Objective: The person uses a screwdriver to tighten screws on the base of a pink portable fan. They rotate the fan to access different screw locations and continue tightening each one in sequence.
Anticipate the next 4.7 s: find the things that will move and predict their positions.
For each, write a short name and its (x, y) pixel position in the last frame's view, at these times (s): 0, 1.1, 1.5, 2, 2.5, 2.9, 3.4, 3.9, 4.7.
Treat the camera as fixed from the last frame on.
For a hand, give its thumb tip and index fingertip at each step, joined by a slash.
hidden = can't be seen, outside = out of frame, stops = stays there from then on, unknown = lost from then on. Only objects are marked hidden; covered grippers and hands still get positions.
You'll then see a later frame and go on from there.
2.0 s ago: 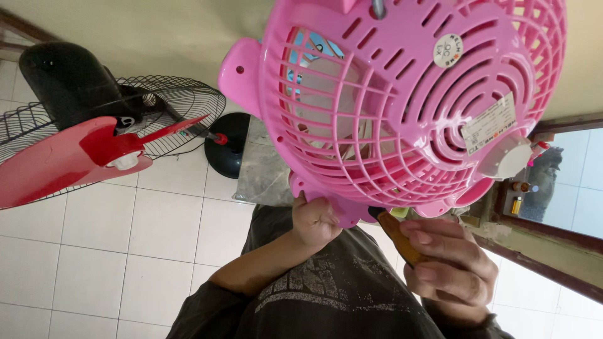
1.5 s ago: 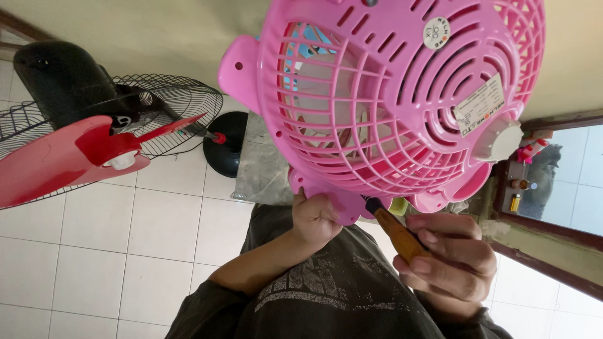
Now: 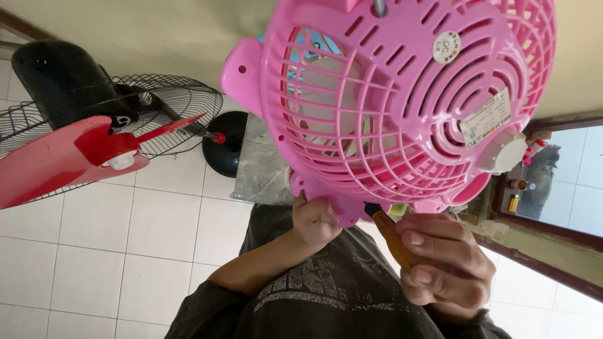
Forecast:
orange and black screwdriver: (393, 237) (399, 231) (404, 239) (419, 247) (398, 237) (392, 228) (396, 234) (398, 240) (396, 224)
left hand: (337, 209)/(330, 217) (332, 209)/(326, 217) (332, 204)/(321, 222) (329, 214)/(323, 221) (331, 211)/(324, 217) (330, 214)/(330, 201) (326, 214)/(322, 217) (328, 216)/(325, 216) (332, 207)/(326, 186)
right hand: (399, 276)/(424, 266) (403, 280)/(414, 270) (414, 280)/(423, 274) (440, 296)/(455, 288) (402, 277)/(410, 272) (409, 245)/(419, 243) (404, 271)/(424, 255) (406, 270)/(417, 269) (394, 256)/(424, 254)

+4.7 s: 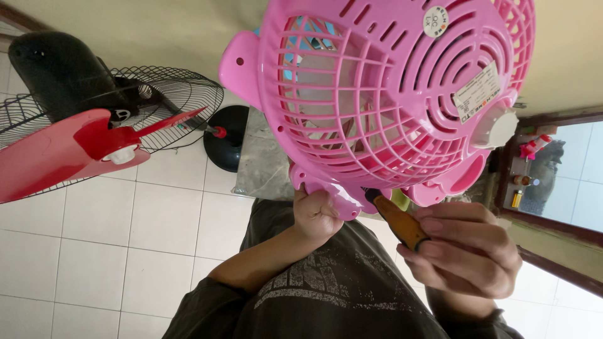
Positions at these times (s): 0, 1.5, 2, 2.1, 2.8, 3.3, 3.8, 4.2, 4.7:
pink portable fan: (388, 92) (398, 97) (402, 97) (402, 97) (405, 101) (406, 94) (396, 83) (401, 79) (412, 81)
orange and black screwdriver: (396, 218) (386, 228) (388, 235) (387, 236) (373, 236) (385, 224) (384, 216) (395, 212) (399, 221)
left hand: (332, 202)/(326, 182) (335, 204)/(328, 204) (335, 201)/(327, 214) (334, 202)/(327, 200) (332, 209)/(321, 223) (339, 199)/(325, 214) (326, 196)/(330, 172) (330, 193)/(328, 178) (338, 188)/(327, 203)
right hand: (394, 251)/(424, 248) (379, 273)/(403, 268) (381, 280)/(406, 281) (386, 281)/(406, 281) (391, 297)/(389, 288) (365, 256)/(398, 256) (366, 248)/(392, 248) (383, 244)/(405, 239) (387, 257)/(413, 256)

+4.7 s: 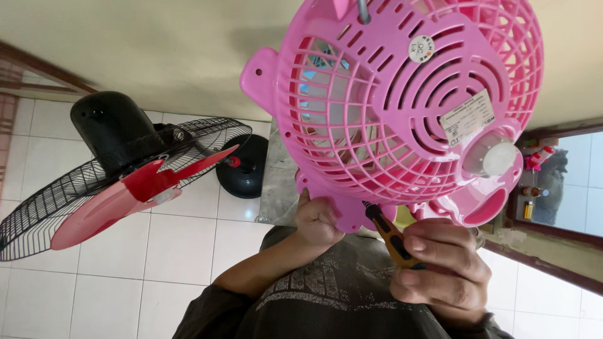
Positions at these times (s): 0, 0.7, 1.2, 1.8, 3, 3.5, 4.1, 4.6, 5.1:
pink portable fan: (400, 106) (410, 109) (415, 112) (414, 114) (404, 107) (412, 110) (416, 108) stops
orange and black screwdriver: (392, 238) (395, 244) (388, 246) (387, 245) (390, 241) (400, 238) (402, 244) (407, 250) (395, 240)
left hand: (338, 209)/(328, 223) (336, 209)/(327, 225) (339, 210)/(330, 229) (343, 218)/(332, 234) (335, 212)/(333, 218) (337, 214)/(340, 204) (335, 214)/(337, 205) (338, 216)/(339, 207) (339, 213)/(343, 208)
right hand: (384, 274)/(406, 272) (377, 278)/(402, 291) (369, 281)/(389, 295) (371, 278)/(398, 282) (372, 265)/(402, 280) (379, 261)/(407, 269) (391, 283)/(407, 287) (413, 288)/(443, 287) (386, 279)/(416, 277)

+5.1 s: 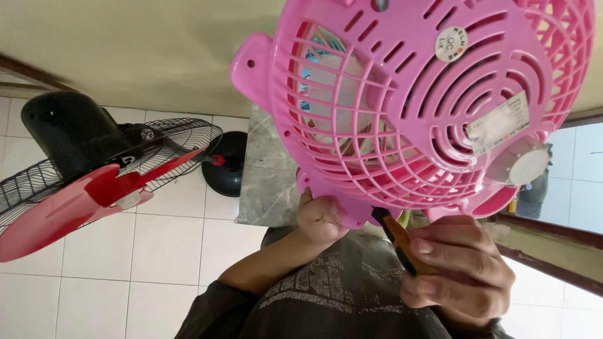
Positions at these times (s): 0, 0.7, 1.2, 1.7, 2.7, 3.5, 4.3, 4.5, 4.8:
orange and black screwdriver: (400, 242) (408, 244) (423, 248) (417, 242) (415, 237) (408, 242) (394, 243) stops
left hand: (338, 212)/(342, 207) (338, 214)/(340, 208) (333, 203)/(325, 216) (336, 203)/(331, 217) (337, 206)/(335, 179) (338, 208)/(337, 202) (333, 207)/(329, 216) (333, 209)/(333, 207) (334, 206)/(327, 215)
right hand: (391, 282)/(424, 282) (390, 282)/(413, 287) (413, 270)/(445, 290) (405, 265)/(435, 279) (409, 273)/(455, 271) (400, 274)/(439, 280) (379, 281)/(415, 287) (380, 270)/(417, 283) (375, 278)/(407, 290)

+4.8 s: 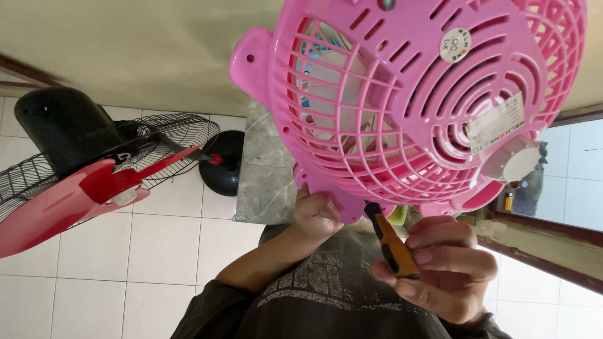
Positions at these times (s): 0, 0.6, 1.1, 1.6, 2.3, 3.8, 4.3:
pink portable fan: (416, 102) (415, 105) (418, 108) (421, 107) (404, 97) (412, 106) (419, 107)
orange and black screwdriver: (390, 241) (386, 244) (389, 245) (402, 240) (390, 231) (389, 246) (399, 256)
left hand: (331, 206)/(325, 215) (341, 209)/(333, 223) (329, 208)/(322, 219) (331, 207)/(333, 204) (330, 204)/(328, 206) (337, 207)/(330, 218) (333, 210)/(332, 209)
right hand: (373, 278)/(404, 288) (372, 282)/(394, 290) (372, 275)/(404, 287) (385, 272)/(428, 282) (372, 271)/(420, 262) (379, 284)/(407, 293) (387, 284)/(424, 308)

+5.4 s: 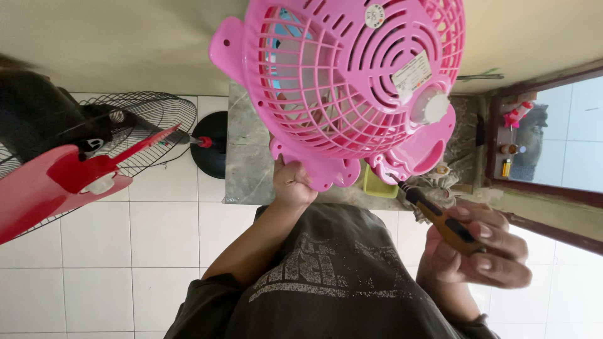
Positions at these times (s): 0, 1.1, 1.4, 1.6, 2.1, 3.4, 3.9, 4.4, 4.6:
pink portable fan: (351, 80) (339, 116) (345, 114) (345, 113) (342, 111) (351, 92) (396, 92) (402, 89) (402, 82)
orange and black screwdriver: (441, 219) (398, 189) (403, 191) (407, 192) (411, 190) (493, 185) (500, 154) (495, 164) (490, 168)
left hand: (304, 173)/(300, 136) (313, 176)/(296, 131) (322, 177)/(306, 125) (322, 176)/(306, 126) (317, 175)/(302, 128) (273, 184)/(289, 125) (285, 175)/(307, 108) (298, 150)/(322, 84) (309, 142)/(333, 79)
right hand: (452, 248)/(485, 256) (401, 195)/(412, 189) (405, 196)/(415, 192) (408, 197)/(418, 193) (417, 196)/(431, 193) (536, 207)/(566, 201) (525, 143)/(517, 127) (519, 156)/(506, 128) (532, 159)/(523, 147)

